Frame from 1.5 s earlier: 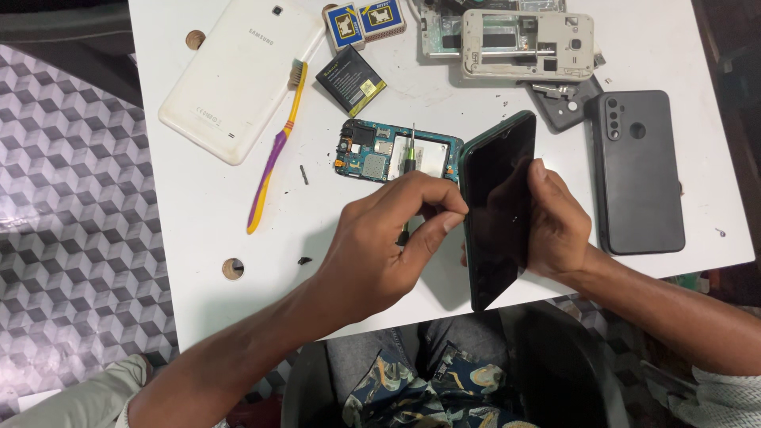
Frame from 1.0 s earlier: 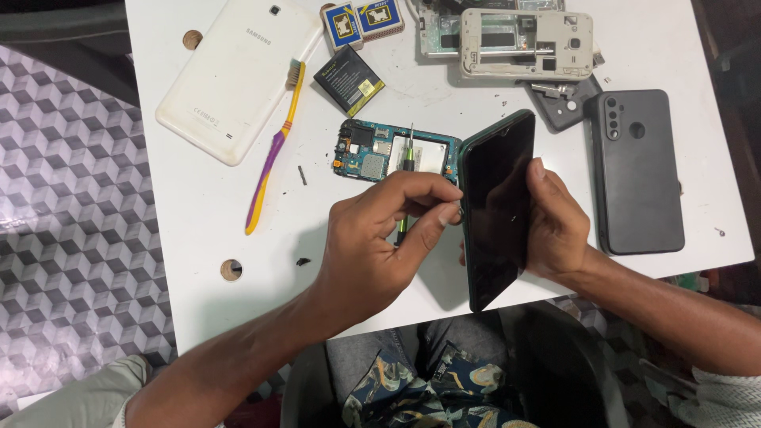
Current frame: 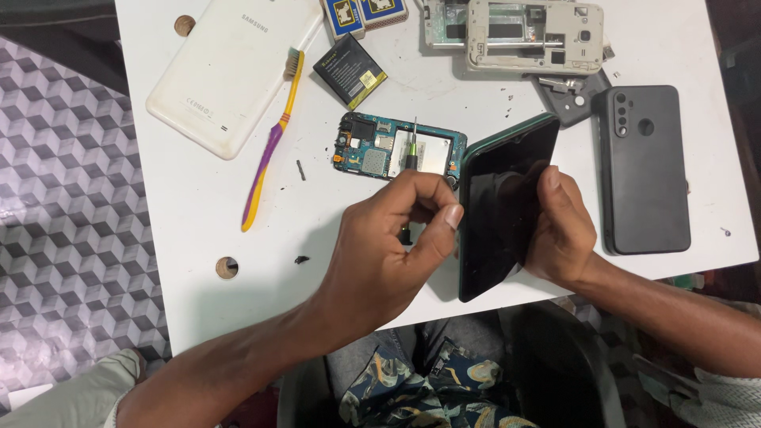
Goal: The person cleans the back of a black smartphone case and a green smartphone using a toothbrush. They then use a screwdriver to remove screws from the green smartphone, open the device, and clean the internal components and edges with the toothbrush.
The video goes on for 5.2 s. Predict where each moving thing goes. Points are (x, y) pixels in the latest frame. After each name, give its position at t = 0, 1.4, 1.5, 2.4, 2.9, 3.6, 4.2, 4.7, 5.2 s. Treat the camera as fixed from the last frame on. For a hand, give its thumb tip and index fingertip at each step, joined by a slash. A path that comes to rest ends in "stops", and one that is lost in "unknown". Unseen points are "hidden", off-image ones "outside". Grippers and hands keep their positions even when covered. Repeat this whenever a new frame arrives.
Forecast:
green smartphone with black screen: (503, 204) (556, 221) (557, 222) (538, 279) (565, 252) (538, 231) (545, 210) (568, 186) (570, 189)
left hand: (456, 217)/(451, 211) (467, 212)/(469, 193) (466, 212)/(471, 192) (436, 173)/(443, 153) (411, 164)/(413, 148) (409, 157)/(418, 136) (406, 168)/(419, 161) (451, 220)/(456, 207) (445, 235)/(458, 224)
right hand: (553, 171)/(493, 195) (594, 149)/(550, 217) (596, 151)/(552, 218) (585, 227)/(536, 281) (601, 196)/(554, 263) (571, 156)/(530, 224) (594, 135)/(539, 193) (627, 143)/(561, 169) (633, 151)/(551, 183)

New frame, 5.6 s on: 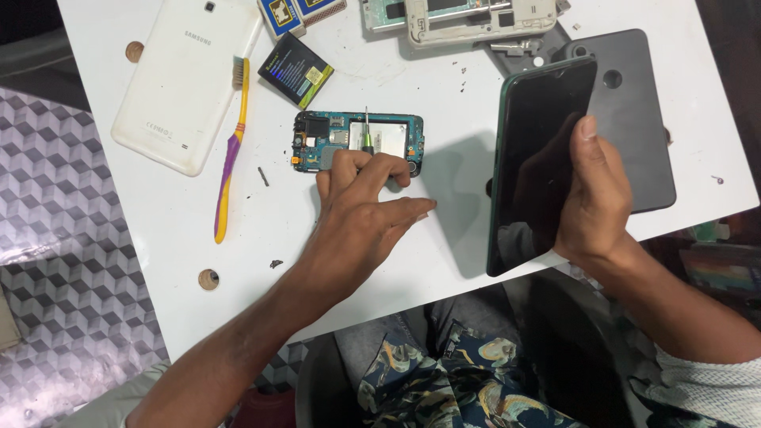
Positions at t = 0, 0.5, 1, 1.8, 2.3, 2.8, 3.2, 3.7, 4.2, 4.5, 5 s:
green smartphone with black screen: (536, 164) (542, 172) (551, 176) (532, 180) (530, 181) (529, 183) (526, 184) (526, 184) (522, 188) (525, 185) (534, 176)
left hand: (419, 225)/(433, 210) (388, 164)/(388, 146) (355, 143)/(352, 126) (509, 235)/(510, 198) (505, 237)/(507, 200) (507, 242)/(500, 213) (505, 245)/(501, 204) (501, 235)/(496, 207) (498, 232)/(491, 211) (493, 241)/(483, 222) (109, 161)/(74, 148)
right hand: (594, 118)/(521, 154) (598, 120)/(524, 154) (596, 121)/(538, 176) (582, 127)/(524, 181) (584, 127)/(522, 180) (585, 131)/(519, 188) (582, 131)/(519, 190) (581, 133)/(518, 194) (577, 137)/(517, 196) (579, 130)/(519, 187) (575, 125)/(524, 163)

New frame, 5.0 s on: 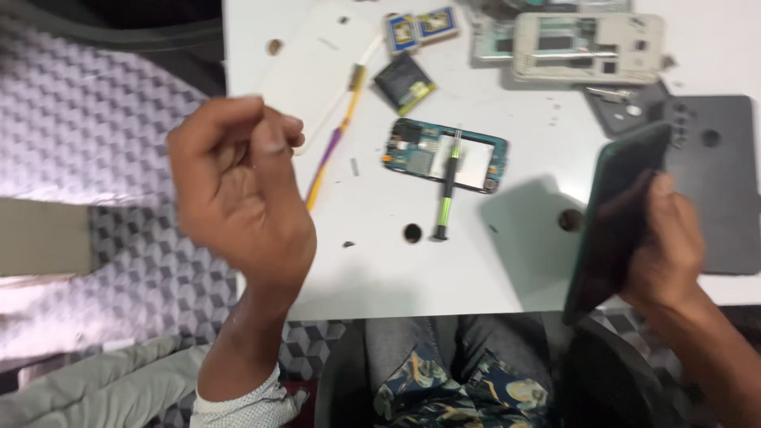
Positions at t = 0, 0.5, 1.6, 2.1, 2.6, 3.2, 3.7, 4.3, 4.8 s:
green smartphone with black screen: (616, 220) (618, 219) (644, 228) (638, 227) (645, 227) (641, 225) stops
yellow and purple toothbrush: (332, 140) (337, 125) (494, 215) (489, 210) (491, 214) (491, 218) (484, 204) (507, 246) (491, 217)
left hand: (286, 132)/(271, 118) (341, 148)/(333, 130) (515, 235)/(560, 200) (503, 220)/(550, 195) (504, 219)/(558, 191) (507, 225)/(559, 199) (491, 207)/(545, 182) (514, 236)/(573, 228) (507, 220)/(551, 190)
right hand: (670, 177)/(607, 207) (675, 169)/(605, 209) (711, 162)/(638, 217) (700, 164)/(635, 213) (708, 164)/(638, 215) (705, 155)/(641, 217) (700, 166)/(630, 220) stops

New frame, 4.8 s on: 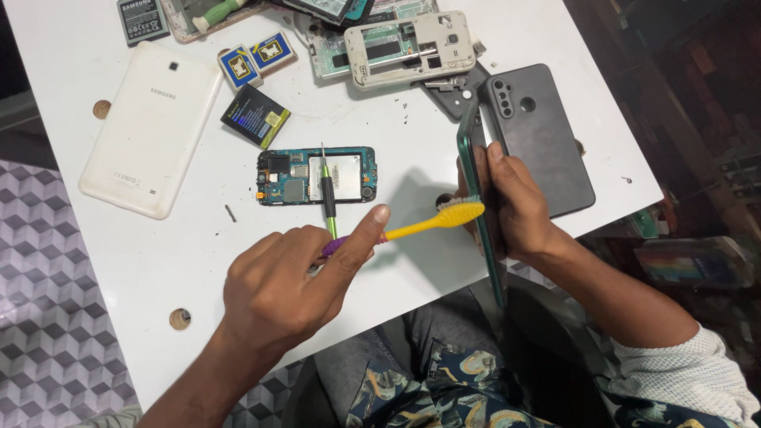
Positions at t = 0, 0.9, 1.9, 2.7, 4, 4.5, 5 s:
left hand: (365, 246)/(384, 210) (361, 243)/(379, 210) (359, 238)/(377, 204) (366, 249)/(387, 216) (360, 245)/(380, 212) (371, 253)/(390, 219) (374, 248)/(400, 220)

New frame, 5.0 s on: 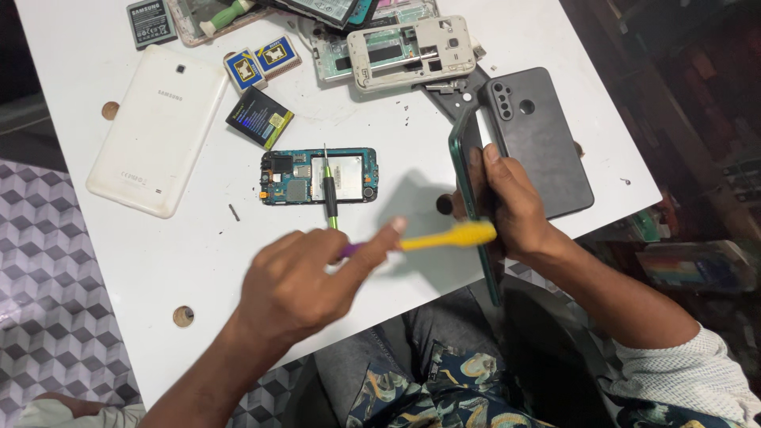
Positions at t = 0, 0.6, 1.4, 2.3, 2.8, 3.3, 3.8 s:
green smartphone with black screen: (476, 207) (479, 207) (479, 207) (472, 206) (474, 202) (479, 207) (456, 192)
yellow and purple toothbrush: (372, 247) (315, 209) (363, 242) (363, 231) (356, 214) (171, 170) (148, 255)
left hand: (376, 248)/(400, 219) (312, 202)/(323, 176) (373, 246)/(394, 219) (371, 237)/(391, 203) (371, 222)/(383, 187) (181, 166)/(160, 128) (155, 240)/(139, 244)
right hand: (496, 146)/(468, 200) (499, 147)/(480, 210) (498, 139)/(476, 192) (490, 144)/(466, 196) (492, 146)/(468, 202) (491, 140)/(471, 194) (469, 140)/(451, 189)

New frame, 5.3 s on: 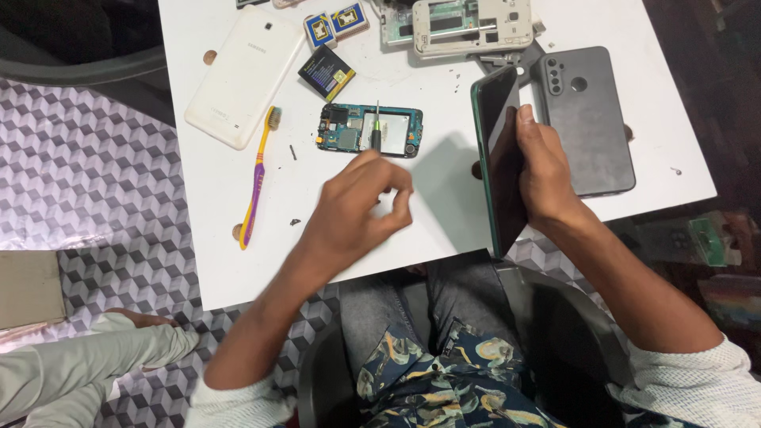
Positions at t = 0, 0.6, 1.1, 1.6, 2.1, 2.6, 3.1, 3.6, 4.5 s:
green smartphone with black screen: (499, 160) (465, 159) (450, 150) (444, 154) (440, 154) (423, 158) stops
yellow and purple toothbrush: (258, 177) (258, 177) (258, 177) (258, 177) (258, 177) (258, 177) (258, 177) (258, 177) (242, 179)
tiny dark phone side button: hidden hidden hidden hidden hidden hidden (370, 237) (375, 232) (394, 216)
left hand: (402, 200)/(398, 195) (355, 332)/(362, 334) (348, 278)/(351, 264) (334, 269)/(337, 259) (334, 267)/(337, 256) (338, 261)/(341, 249) (358, 247)/(358, 234) (360, 245)/(360, 230) (242, 191)/(233, 179)
right hand: (529, 107)/(488, 155) (484, 115)/(461, 144) (458, 113)/(476, 152) (438, 162)/(476, 125) (429, 171)/(476, 125) (421, 176)/(431, 136) (368, 248)/(360, 232) (374, 238)/(368, 224) (397, 219)/(392, 213)

